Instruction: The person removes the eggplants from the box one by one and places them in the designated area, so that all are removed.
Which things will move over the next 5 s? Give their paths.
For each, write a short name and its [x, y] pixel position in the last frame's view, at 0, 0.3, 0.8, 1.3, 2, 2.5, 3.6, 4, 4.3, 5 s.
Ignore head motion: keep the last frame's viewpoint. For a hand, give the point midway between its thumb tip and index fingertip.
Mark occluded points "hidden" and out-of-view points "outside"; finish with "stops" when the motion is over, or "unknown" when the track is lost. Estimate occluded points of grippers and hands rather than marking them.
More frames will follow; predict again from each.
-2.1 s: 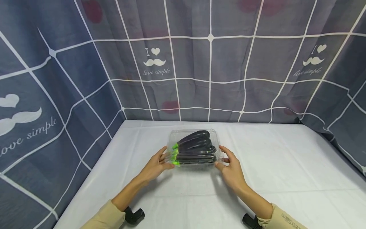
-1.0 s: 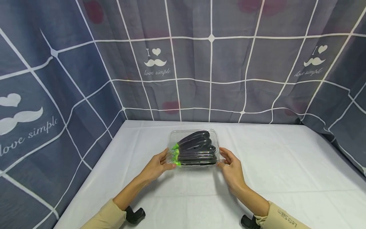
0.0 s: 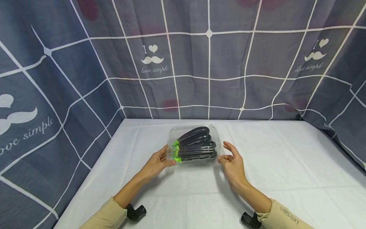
right hand: [221, 152] [219, 152] [219, 150] [217, 151] [217, 149] [218, 148] [217, 149] [217, 151] [219, 146] [201, 124]

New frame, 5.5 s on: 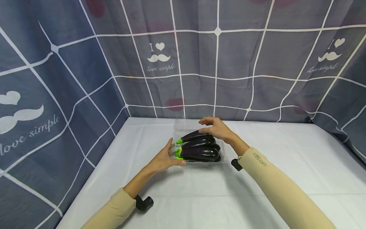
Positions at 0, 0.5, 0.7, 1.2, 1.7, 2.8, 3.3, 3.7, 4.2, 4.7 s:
dark purple eggplant with green stem: [196, 135] [196, 134] [196, 134] [196, 133] [196, 133] [203, 127] [205, 128] [213, 128] [228, 131] [238, 138]
right hand: [198, 127] [197, 131] [197, 132] [197, 132] [196, 132] [206, 125] [207, 130] [214, 129] [228, 129] [236, 136]

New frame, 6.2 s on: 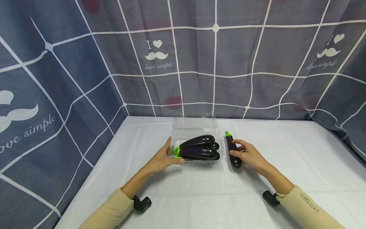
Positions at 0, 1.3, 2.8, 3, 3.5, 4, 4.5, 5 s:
dark purple eggplant with green stem: [233, 151] [229, 155] [227, 162] stops
right hand: [230, 148] [230, 149] [230, 139] [226, 137] [217, 135] [206, 134] [190, 133] [188, 136]

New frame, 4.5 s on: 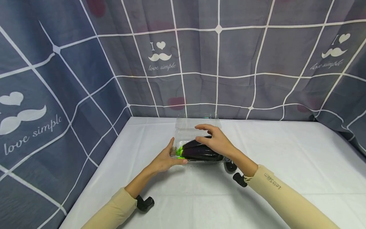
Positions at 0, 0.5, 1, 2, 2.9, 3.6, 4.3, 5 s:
dark purple eggplant with green stem: [198, 142] [199, 142] [198, 138] [200, 134] [199, 135] [199, 132] [211, 133] [225, 140]
right hand: [193, 133] [191, 136] [195, 136] [200, 135] [198, 135] [199, 133] [208, 135] [221, 137]

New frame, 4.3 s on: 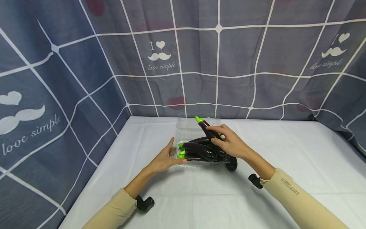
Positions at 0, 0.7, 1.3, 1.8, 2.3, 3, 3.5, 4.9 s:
dark purple eggplant with green stem: [210, 132] [225, 140] [236, 145] [242, 149] [242, 151] [242, 153] [242, 154] [240, 156]
right hand: [208, 134] [220, 136] [232, 141] [240, 145] [239, 147] [239, 148] [239, 150] [238, 151]

